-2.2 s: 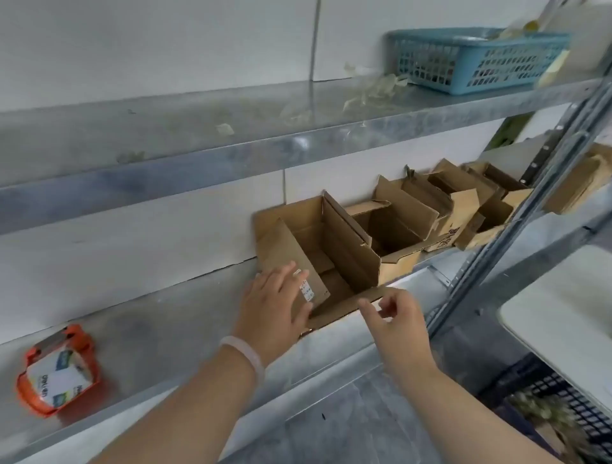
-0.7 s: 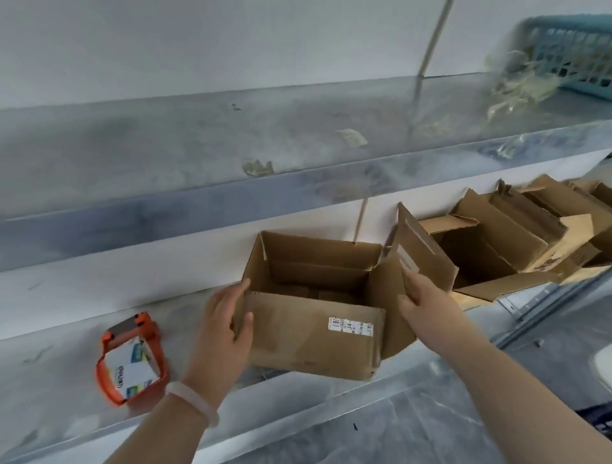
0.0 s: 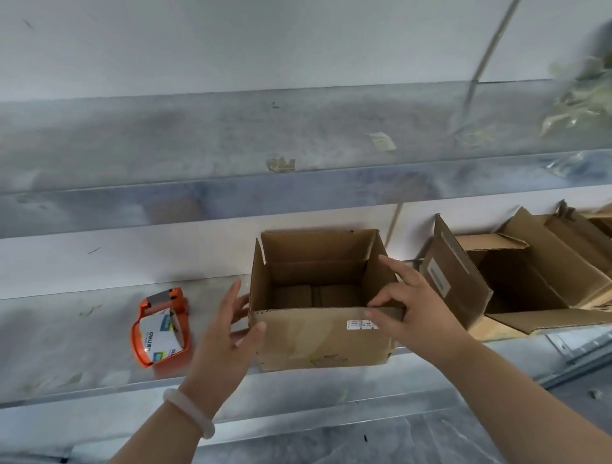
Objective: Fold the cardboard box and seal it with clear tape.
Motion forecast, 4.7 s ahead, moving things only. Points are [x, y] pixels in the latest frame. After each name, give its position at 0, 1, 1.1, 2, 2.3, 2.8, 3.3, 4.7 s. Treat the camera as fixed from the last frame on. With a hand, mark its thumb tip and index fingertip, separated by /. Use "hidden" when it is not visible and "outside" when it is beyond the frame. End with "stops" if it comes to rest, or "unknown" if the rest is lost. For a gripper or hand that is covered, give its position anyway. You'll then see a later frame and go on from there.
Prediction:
orange tape dispenser with clear tape: [161, 328] [161, 328] [161, 328] [161, 328] [161, 328] [161, 328] [168, 327] [341, 276]
left hand: [266, 319]/[245, 279] [290, 330]/[281, 318] [289, 325]/[274, 311] [290, 308]/[275, 269] [288, 313]/[280, 290] [252, 303]/[237, 283] [173, 317]/[147, 313] [319, 294]/[327, 278]
right hand: [363, 314]/[368, 313] [366, 322]/[358, 305] [366, 314]/[365, 292] [362, 306]/[355, 281] [358, 314]/[350, 292] [321, 323]/[329, 305] [320, 322]/[329, 308] [375, 273]/[344, 260]

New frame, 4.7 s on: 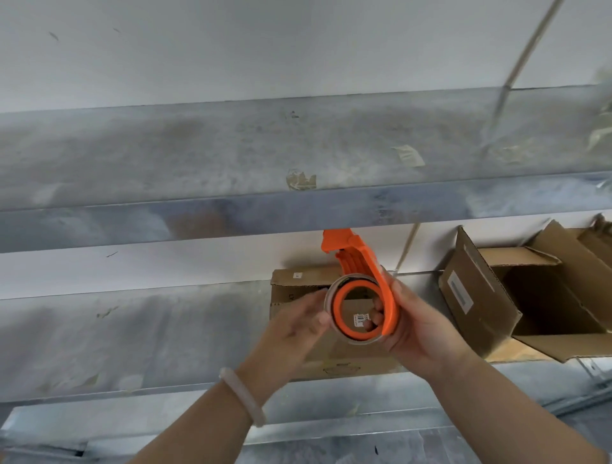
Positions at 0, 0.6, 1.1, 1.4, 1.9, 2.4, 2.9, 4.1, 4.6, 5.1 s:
orange tape dispenser with clear tape: [360, 292] [342, 278] [314, 291] [312, 292] [307, 294] [324, 294] [333, 294] [334, 291] [353, 288] [372, 284]
left hand: [336, 311]/[344, 293] [297, 305]/[295, 297] [280, 305]/[287, 311] [259, 280]/[274, 281] [265, 274]/[271, 278] [259, 282]/[265, 287] [244, 303]/[250, 306] [291, 307]/[284, 281] [294, 324]/[288, 283] [294, 320]/[287, 283]
right hand: [397, 293]/[362, 275] [360, 276]/[347, 255] [332, 294]/[312, 267] [332, 295]/[310, 270] [324, 297]/[303, 269] [342, 294]/[315, 269] [350, 292]/[322, 271] [350, 287]/[324, 265] unknown

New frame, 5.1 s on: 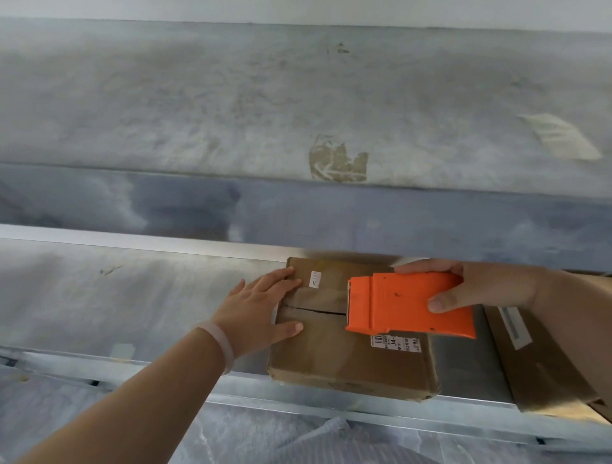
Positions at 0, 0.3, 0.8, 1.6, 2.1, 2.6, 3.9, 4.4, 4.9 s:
cardboard box with white labels: [352, 327] [357, 325] [323, 329] [319, 330] [324, 330] [324, 331] [286, 324] [266, 319] [266, 319]
orange tape dispenser with clear tape: [409, 305] [410, 303] [376, 309] [443, 313] [436, 316] [439, 318] [423, 324] [401, 339] [423, 345]
left hand: [303, 321]/[302, 275] [347, 352]/[340, 261] [309, 356]/[304, 274] [302, 356]/[298, 277] [331, 370]/[348, 267] [333, 356]/[338, 267] [295, 352]/[306, 262] [327, 303]/[316, 261] [326, 304]/[315, 262]
right hand: [437, 322]/[394, 274] [423, 310]/[390, 266] [387, 314]/[360, 272] [457, 318]/[427, 274] [448, 323]/[422, 277] [456, 326]/[427, 279] [428, 332]/[405, 289] [410, 351]/[386, 298] [433, 357]/[405, 300]

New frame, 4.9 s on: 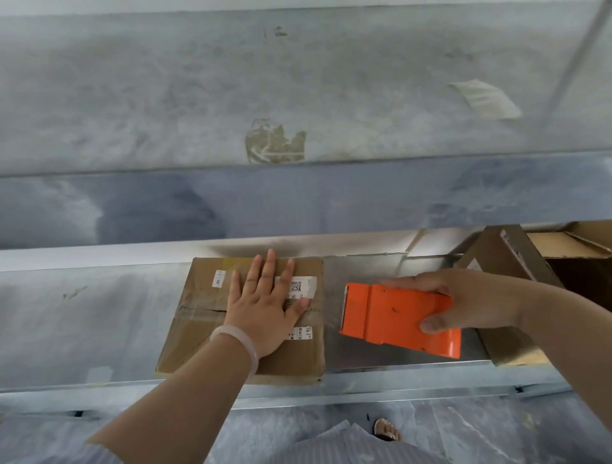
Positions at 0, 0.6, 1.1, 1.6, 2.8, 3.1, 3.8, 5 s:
orange tape dispenser with clear tape: [401, 319] [412, 299] [409, 318] [405, 338] [346, 337] [345, 336] [393, 340] [421, 312]
right hand: [412, 329]/[379, 279] [432, 309]/[392, 267] unknown

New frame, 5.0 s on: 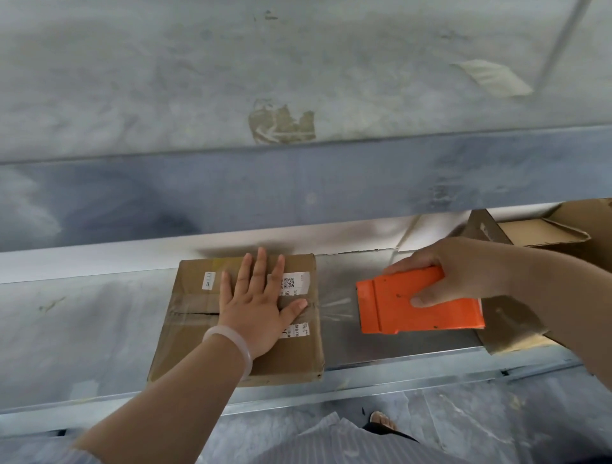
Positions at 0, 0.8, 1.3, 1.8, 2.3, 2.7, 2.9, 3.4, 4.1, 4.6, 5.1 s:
cardboard box with white labels: [241, 320] [242, 318] [241, 318] [241, 318] [244, 322] [255, 322] [256, 325] [252, 327] stops
orange tape dispenser with clear tape: [419, 302] [346, 316] [346, 312] [411, 287] [401, 303] stops
left hand: [303, 296]/[281, 252] [302, 294]/[281, 252] [302, 295]/[281, 252] [302, 295]/[280, 252] [301, 292]/[279, 251] [295, 280]/[280, 249] [264, 277]/[264, 250] [206, 351]/[188, 295] [246, 356]/[230, 324] [250, 369]/[226, 324] [247, 362]/[206, 327]
right hand: [406, 304]/[385, 277] [324, 304]/[311, 282] [321, 300]/[320, 281] [407, 307]/[392, 254] [387, 366]/[388, 321] [402, 377]/[388, 338] [342, 312]/[347, 271] [308, 292]/[305, 287] [270, 345]/[287, 313] [265, 378]/[280, 309] [267, 377]/[289, 306]

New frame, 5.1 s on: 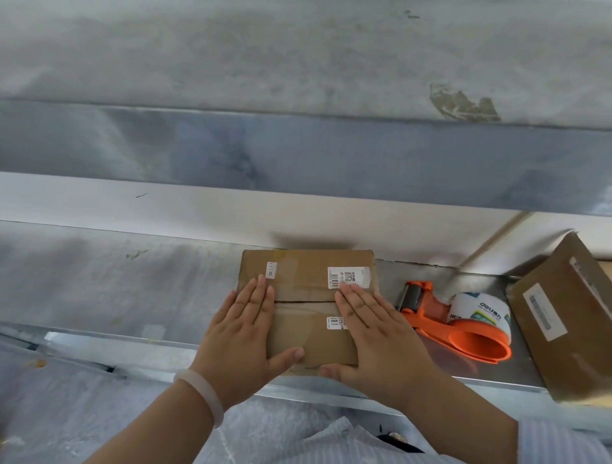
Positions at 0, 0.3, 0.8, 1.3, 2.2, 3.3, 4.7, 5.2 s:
cardboard box with white labels: [306, 310] [305, 311] [312, 330] [337, 339] [373, 319] [411, 344] stops
orange tape dispenser with clear tape: [457, 321] [457, 321] [457, 321] [457, 321] [463, 326] [489, 314] [579, 423] outside
left hand: [299, 340]/[263, 301] [302, 340]/[258, 283] [289, 346]/[288, 328] [316, 372]/[281, 317] [364, 381]/[310, 308] [487, 325]/[488, 336] [407, 329]/[411, 348] [312, 367]/[323, 370]
right hand: [316, 359]/[342, 299] [319, 357]/[355, 300] [344, 382]/[332, 340] [346, 431]/[345, 332] [460, 346]/[482, 313] outside/[601, 291] outside/[571, 397] outside/[607, 409]

